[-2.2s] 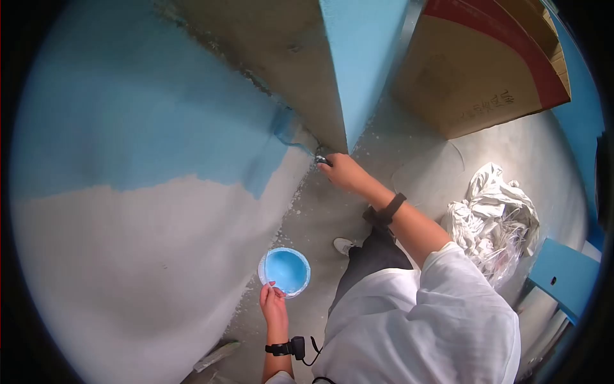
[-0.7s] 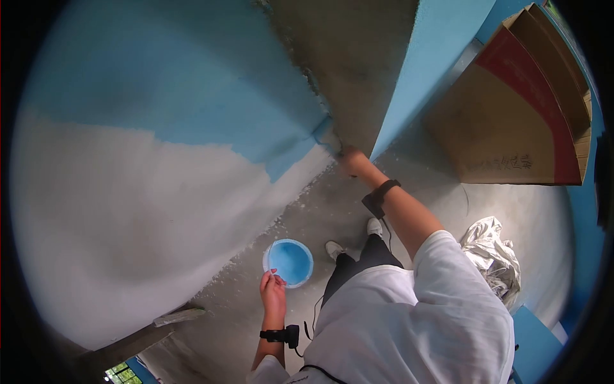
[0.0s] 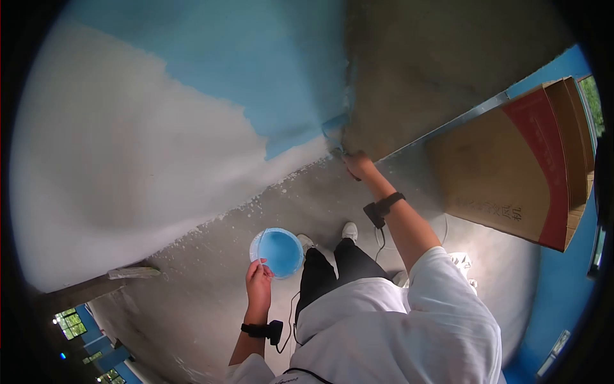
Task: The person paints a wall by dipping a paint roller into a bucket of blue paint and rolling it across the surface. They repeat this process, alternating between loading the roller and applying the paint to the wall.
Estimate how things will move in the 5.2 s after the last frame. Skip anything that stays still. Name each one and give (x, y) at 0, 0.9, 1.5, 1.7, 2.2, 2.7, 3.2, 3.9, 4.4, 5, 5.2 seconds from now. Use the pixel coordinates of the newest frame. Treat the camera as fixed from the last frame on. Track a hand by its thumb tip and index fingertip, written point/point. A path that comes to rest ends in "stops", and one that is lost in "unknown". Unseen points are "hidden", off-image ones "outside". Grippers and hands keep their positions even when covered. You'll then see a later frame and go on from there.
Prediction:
small bucket of blue paint: (277, 252) (268, 250) (268, 250) (266, 255) (274, 272) (282, 310) (257, 338) (181, 367) (170, 368) (196, 361) (202, 366)
paint roller with black handle: (335, 144) (330, 143) (334, 146) (343, 153) (376, 200) (331, 268) (293, 302) (232, 331) (228, 321) (254, 311) (268, 308)
left hand: (260, 265)/(265, 260) (256, 266)/(260, 262) (254, 266)/(259, 262) (250, 268)/(256, 263) (252, 279)/(259, 272) (252, 310)/(268, 299) (230, 338)/(248, 323) (171, 365)/(178, 360) (156, 362)/(166, 364) (164, 351)/(175, 351) (167, 358)/(177, 356)
right hand: (341, 154)/(346, 165) (335, 151)/(339, 162) (338, 155)/(342, 164) (354, 170)/(357, 177) (405, 238)/(412, 226) (390, 291)/(393, 278) (332, 319)/(340, 309) (285, 360)/(273, 353) (277, 357)/(277, 351) (308, 338)/(322, 327) (323, 335)/(338, 322)

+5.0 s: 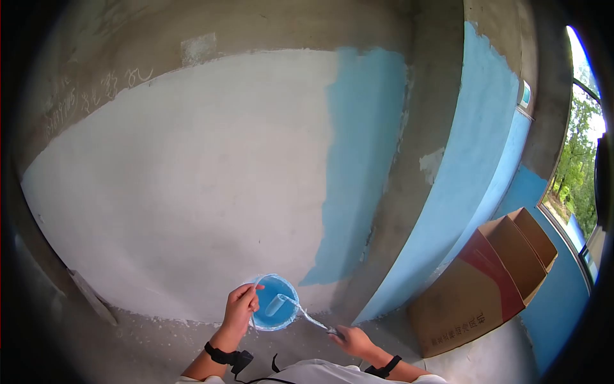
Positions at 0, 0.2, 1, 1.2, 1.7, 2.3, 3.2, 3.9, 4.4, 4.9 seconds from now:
small bucket of blue paint: (272, 302) (289, 294) (320, 292) (317, 292) (286, 296) (229, 313) (244, 304) (255, 330) (251, 305) (239, 304)
paint roller with black handle: (302, 312) (317, 304) (340, 288) (334, 294) (332, 276) (382, 129) (354, 100) (352, 66) (337, 122) (327, 87)
left hand: (253, 288)/(262, 290) (270, 280)/(279, 282) (304, 278)/(311, 278) (301, 278)/(309, 277) (267, 282)/(275, 279) (218, 299)/(225, 297) (224, 286)/(232, 287) (231, 313)/(236, 311) (229, 292)/(236, 292) (229, 286)/(234, 289)
right hand: (330, 336)/(338, 336) (343, 327)/(351, 327) (364, 319)/(371, 320) (362, 322)/(369, 322) (359, 309)/(358, 317) (393, 170)/(381, 181) (364, 132)/(363, 150) (366, 92)/(371, 110) (340, 155)/(337, 172) (333, 122)/(331, 140)

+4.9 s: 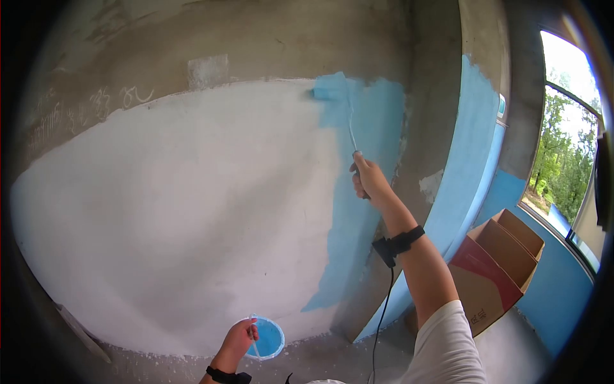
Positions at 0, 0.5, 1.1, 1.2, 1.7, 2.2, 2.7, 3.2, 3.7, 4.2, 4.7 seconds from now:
small bucket of blue paint: (263, 338) (261, 340) (281, 329) (286, 331) (301, 337) (303, 349) (284, 350) (247, 347) (237, 353) (246, 357) (255, 361)
paint roller with black handle: (350, 120) (383, 121) (384, 136) (383, 125) (362, 172) (360, 108) (348, 160) (333, 125) (331, 148) (339, 196) (351, 162)
left hand: (250, 321)/(255, 323) (245, 323)/(251, 323) (262, 318)/(267, 317) (266, 318)/(272, 317) (280, 326)/(287, 325) (277, 339)/(282, 337) (260, 338)/(267, 337) (231, 334)/(238, 334) (227, 340)/(233, 341) (231, 344)/(238, 344) (235, 348)/(241, 348)
right hand: (357, 154)/(354, 170) (390, 149)/(386, 166) (391, 163)/(390, 179) (390, 151)/(389, 167) (366, 205)/(367, 215) (359, 138)/(355, 153) (351, 190)/(349, 203) (335, 160)/(335, 176) (336, 178)/(336, 195) (345, 223)/(346, 238) (353, 193)/(353, 207)

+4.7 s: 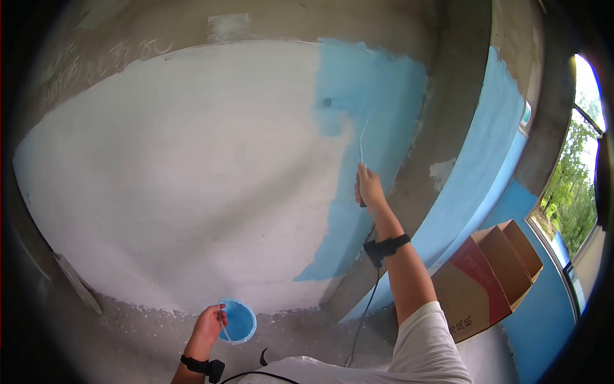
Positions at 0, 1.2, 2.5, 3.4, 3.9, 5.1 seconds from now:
small bucket of blue paint: (234, 322) (249, 328) (284, 309) (286, 308) (279, 304) (248, 309)
paint roller with black handle: (363, 132) (363, 152) (311, 315) (292, 316) (299, 322) (285, 317)
left hand: (217, 306)/(223, 306) (235, 314)/(242, 315) (267, 298)/(275, 298) (275, 302)/(284, 304) (271, 301)/(280, 304) (241, 294)/(254, 298)
right hand: (360, 164)/(358, 179) (362, 182)/(359, 195) (340, 335)/(341, 331) (313, 326)/(317, 326) (328, 337)/(328, 331) (316, 337)/(314, 328)

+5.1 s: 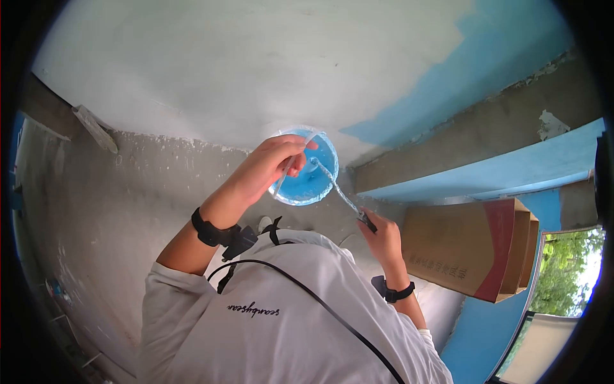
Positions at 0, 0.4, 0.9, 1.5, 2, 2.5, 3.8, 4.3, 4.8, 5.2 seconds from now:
small bucket of blue paint: (303, 166) (282, 162) (291, 160) (336, 164) (357, 161) (323, 155) (318, 155) (306, 156) (301, 154) (312, 159)
paint roller with black handle: (334, 183) (332, 171) (331, 179) (351, 181) (433, 150) (524, 53) (454, 63) (501, 14) (468, 29) (469, 50)
left hand: (301, 141)/(316, 151) (288, 143)/(303, 147) (295, 140)/(311, 144) (327, 143)/(338, 145) (337, 133)/(350, 130) (307, 131)/(318, 126) (295, 131)/(306, 126) (283, 134)/(292, 127) (277, 133)/(285, 126) (287, 139)/(293, 133)
right hand: (361, 224)/(363, 210) (358, 215)/(360, 200) (358, 216)/(360, 202) (370, 226)/(373, 216) (433, 206)/(425, 215) (513, 90)/(498, 92) (443, 96)/(433, 106) (489, 55)/(478, 56) (454, 66)/(443, 72) (458, 84)/(446, 90)

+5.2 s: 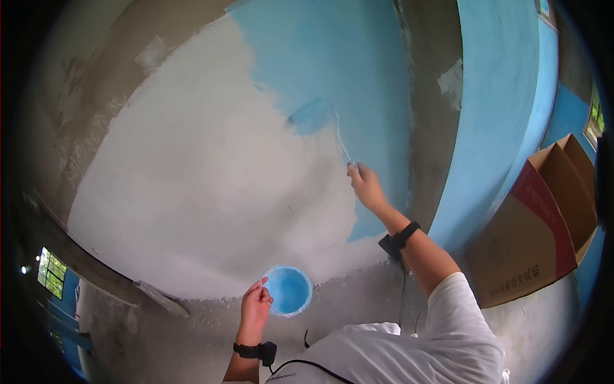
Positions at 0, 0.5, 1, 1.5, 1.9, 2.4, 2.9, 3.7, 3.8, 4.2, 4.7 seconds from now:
small bucket of blue paint: (287, 291) (288, 290) (286, 290) (276, 290) (263, 284) (247, 278) (258, 274) (280, 266) (282, 265) (286, 268) (295, 270)
paint roller with black handle: (338, 131) (350, 165) (340, 166) (318, 149) (320, 168) (328, 181) (346, 156) (352, 179) (355, 188) (346, 164) (361, 206)
left hand: (260, 286)/(266, 280) (263, 285)/(269, 279) (262, 285)/(270, 280) (262, 278)/(273, 278) (256, 277)/(266, 277) (244, 271)/(250, 275) (250, 264)/(259, 265) (263, 255)/(271, 256) (264, 255)/(273, 256) (270, 257)/(279, 261) (277, 260)/(286, 263)
right hand: (350, 166)/(352, 176) (355, 195)/(357, 204) (345, 197)/(348, 206) (325, 180)/(328, 193) (327, 197)/(328, 209) (335, 208)/(335, 221) (349, 185)/(350, 198) (353, 210)/(358, 217) (358, 215)/(363, 222) (349, 196)/(355, 204) (364, 227)/(369, 238)

